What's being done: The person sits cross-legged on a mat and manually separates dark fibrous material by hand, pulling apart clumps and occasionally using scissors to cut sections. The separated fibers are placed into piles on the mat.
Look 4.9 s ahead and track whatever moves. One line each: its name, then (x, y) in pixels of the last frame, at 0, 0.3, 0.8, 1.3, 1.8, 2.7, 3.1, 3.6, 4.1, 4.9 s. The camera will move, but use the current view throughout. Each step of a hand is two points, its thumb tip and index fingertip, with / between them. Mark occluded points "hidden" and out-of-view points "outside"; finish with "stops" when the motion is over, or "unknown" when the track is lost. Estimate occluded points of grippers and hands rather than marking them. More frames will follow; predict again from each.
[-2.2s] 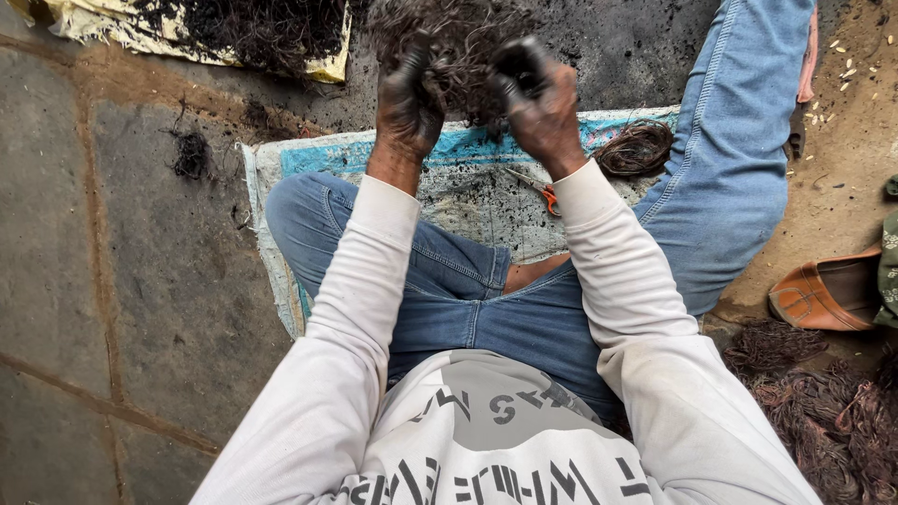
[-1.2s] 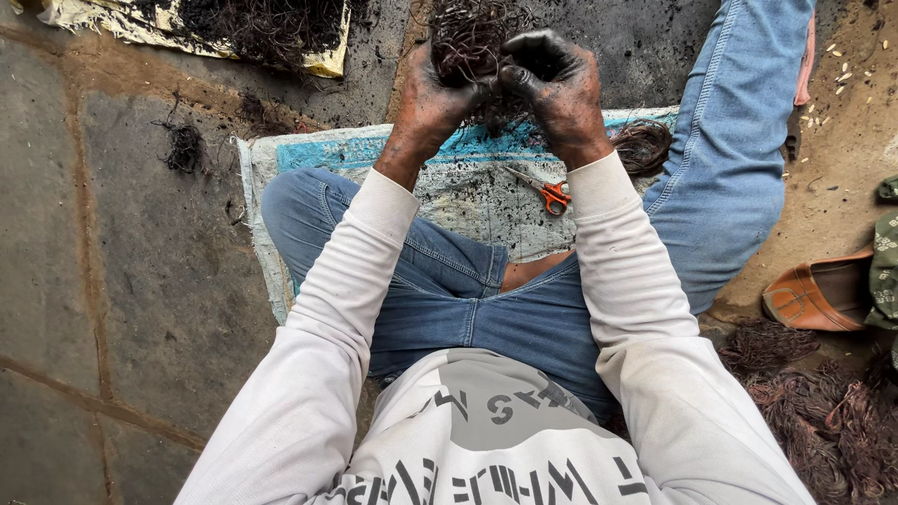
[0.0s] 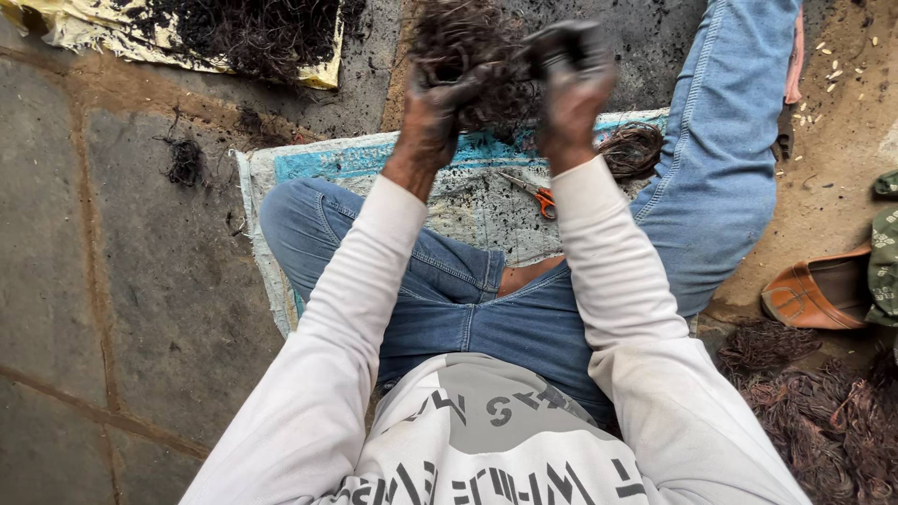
tangled clump of dark fibers: (473, 59) (460, 60) (460, 62) (454, 50) (456, 54) (454, 55) (459, 56) (459, 51) (463, 51) (465, 57)
left hand: (477, 79)/(454, 44) (451, 77)/(431, 45) (451, 74)/(455, 59) (437, 56)/(447, 50) (441, 56)/(454, 54) (436, 52)/(445, 44) (444, 58)/(448, 48) (448, 48)/(458, 52) (454, 45)/(463, 48) (456, 53)/(464, 58)
right hand: (552, 44)/(549, 36) (531, 41)/(551, 30) (485, 83)/(486, 68) (492, 67)/(497, 53) (491, 67)/(485, 68) (489, 74)/(486, 67) (489, 91)/(484, 93) (493, 85)/(492, 70) (505, 59)/(494, 62) (500, 69)/(496, 66)

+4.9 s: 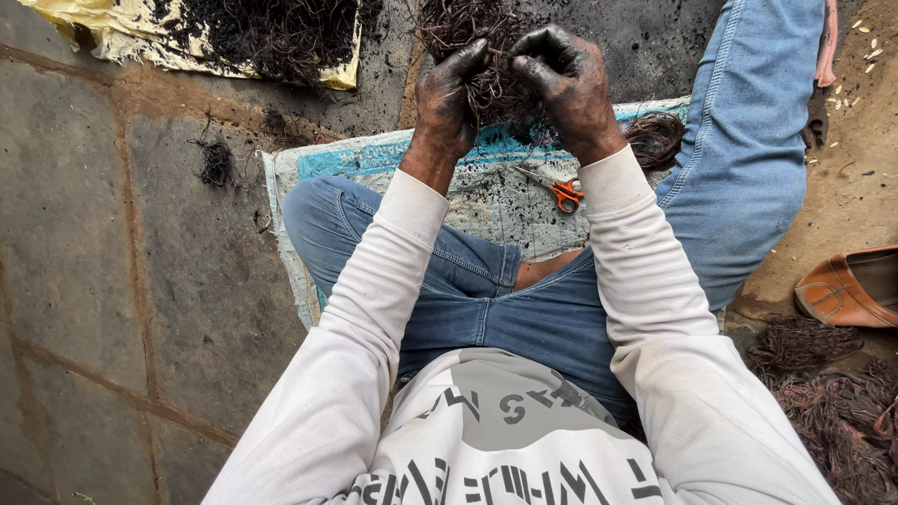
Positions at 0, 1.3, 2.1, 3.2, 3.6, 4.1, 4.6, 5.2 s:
tangled clump of dark fibers: (484, 50) (485, 50) (461, 48) outside outside (473, 9) outside (413, 13)
left hand: (475, 47)/(483, 51) (491, 76)/(479, 33) (406, 28)/(441, 18) outside outside (438, 16)/outside outside outside
right hand: (520, 61)/(515, 58) (518, 50)/(525, 53) (511, 60)/(515, 16) outside outside outside (474, 55)/outside (487, 73)/outside

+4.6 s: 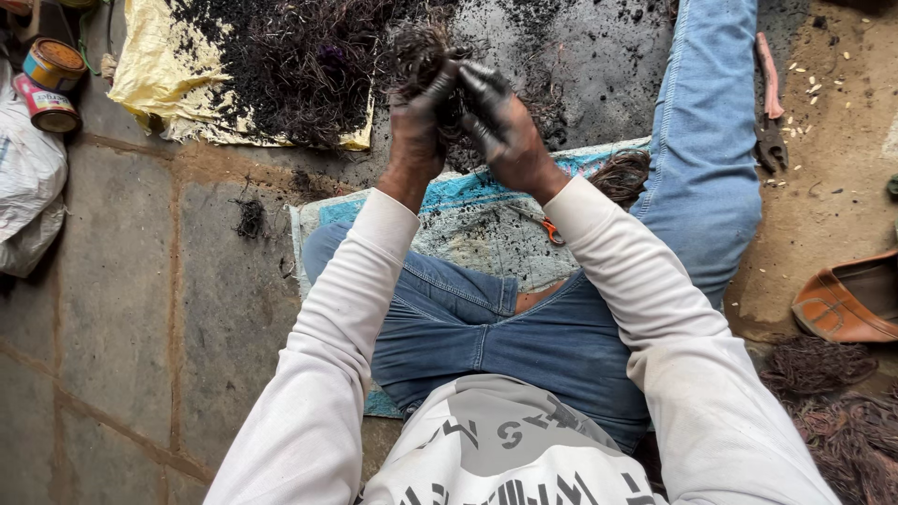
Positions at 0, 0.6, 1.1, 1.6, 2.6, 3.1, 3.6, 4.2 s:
tangled clump of dark fibers: (442, 77) (412, 88) (430, 93) (437, 92) (442, 95) (442, 98) (447, 98) (450, 101)
left hand: (444, 73)/(453, 62) (363, 51)/(401, 42) (401, 73)/(415, 68) (396, 42)/(407, 43) (394, 49)/(400, 46) (391, 52)/(396, 50) (396, 60)/(370, 58) (390, 62)/(356, 67)
right hand: (464, 117)/(453, 75) (474, 130)/(495, 72) (482, 110)/(505, 52) (545, 64)/(521, 69) (498, 97)/(499, 80) (506, 100)/(506, 85) (509, 80)/(530, 69) (528, 76)/(532, 61)

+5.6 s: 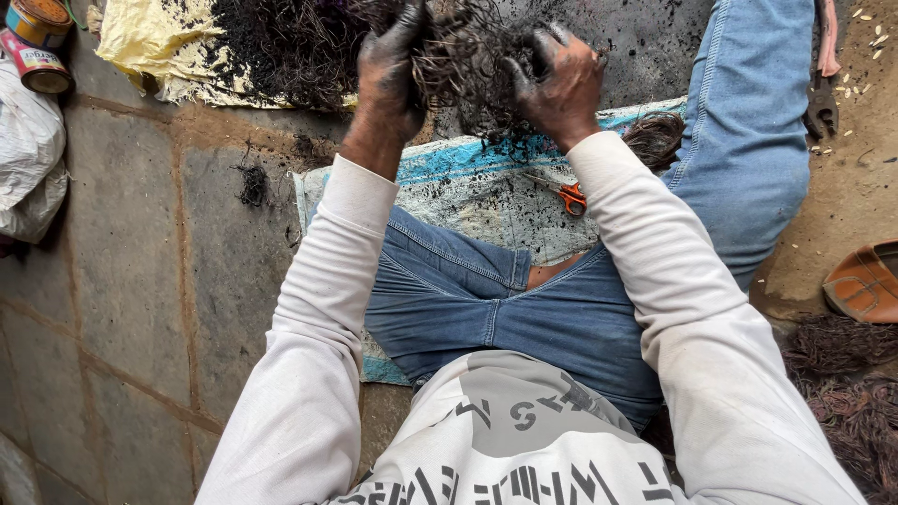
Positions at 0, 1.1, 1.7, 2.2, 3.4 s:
tangled clump of dark fibers: (460, 59) (369, 47) (358, 52) (353, 59) (350, 80)
left hand: (413, 9)/(422, 14) (296, 20)/(314, 11) (287, 43)/(300, 39) (261, 31)/(261, 41) (297, 55)/(316, 62)
right hand: (510, 55)/(527, 40) (601, 14)/(595, 12) outside (628, 18)/outside (523, 97)/(518, 71)

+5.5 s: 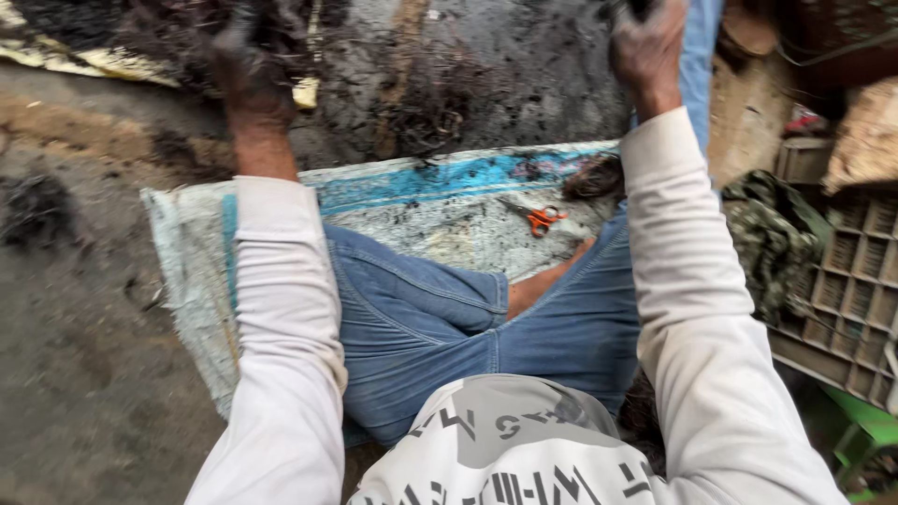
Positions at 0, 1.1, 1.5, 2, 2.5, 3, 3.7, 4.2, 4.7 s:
tangled clump of dark fibers: (288, 35) (342, 62) (373, 81) (407, 77) (374, 59) (408, 95) (410, 102) (417, 103) (409, 108)
left hand: outside (273, 25)/(302, 16) (316, 34)/(329, 8) (345, 68)/(347, 30) (392, 104)/(382, 41) (329, 62)/(355, 56) (341, 72)/(361, 60) (331, 59)/(356, 52) (334, 56)/(357, 51)

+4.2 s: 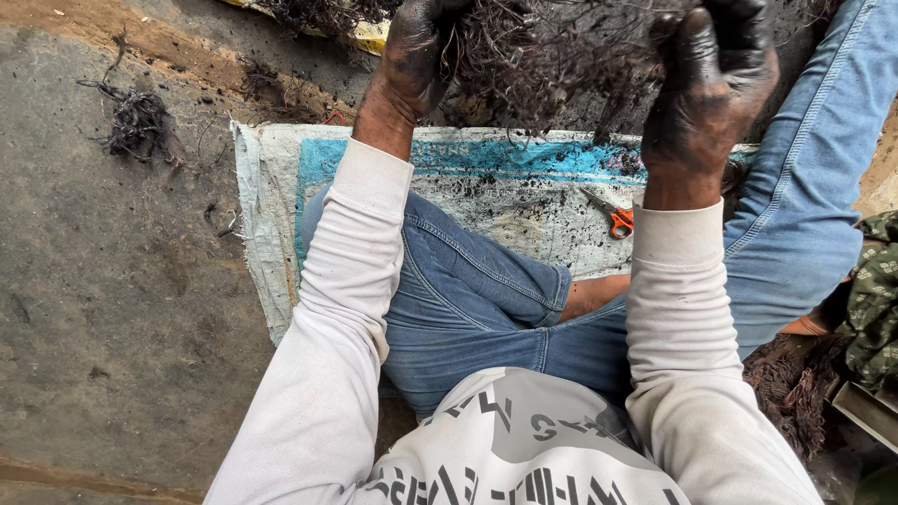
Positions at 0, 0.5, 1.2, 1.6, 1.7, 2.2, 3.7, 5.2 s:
tangled clump of dark fibers: (526, 59) (514, 64) (552, 62) (550, 66) (550, 66) (548, 77) (558, 89) (550, 84)
left hand: outside outside (564, 102)/(547, 8) (553, 63)/(531, 6) (556, 61)/(531, 4) (554, 63)/(536, 14) (545, 56)/(555, 39) (554, 111)/(547, 58)
right hand: (703, 19)/(712, 3) (594, 63)/(600, 48) (580, 69)/(582, 47) (586, 64)/(593, 42) (586, 60)/(597, 37) (595, 38)/(605, 0) (645, 46)/(642, 47) (597, 82)/(597, 48)

